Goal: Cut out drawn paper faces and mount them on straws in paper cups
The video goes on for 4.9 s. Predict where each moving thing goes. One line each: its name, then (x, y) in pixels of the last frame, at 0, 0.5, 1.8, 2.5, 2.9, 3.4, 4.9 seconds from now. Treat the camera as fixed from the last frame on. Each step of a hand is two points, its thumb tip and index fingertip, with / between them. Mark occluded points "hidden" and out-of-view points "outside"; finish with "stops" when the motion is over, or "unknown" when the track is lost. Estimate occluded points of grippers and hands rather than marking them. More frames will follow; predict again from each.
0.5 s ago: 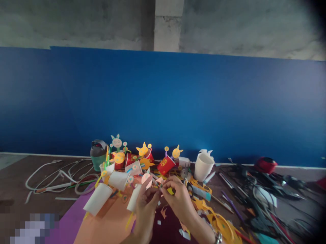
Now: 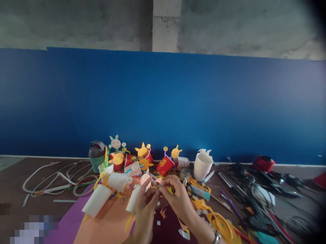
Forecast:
left hand: (158, 190)/(150, 177) (160, 189)/(160, 196) (163, 187)/(162, 198) (164, 189)/(163, 200) (162, 192)/(165, 196) (163, 193)/(165, 198) (163, 192)/(162, 202)
right hand: (163, 187)/(162, 189) (164, 181)/(163, 190) (165, 188)/(162, 190) (166, 190)/(164, 193) (166, 192)/(162, 194) (166, 193)/(161, 194) (164, 189)/(163, 194)

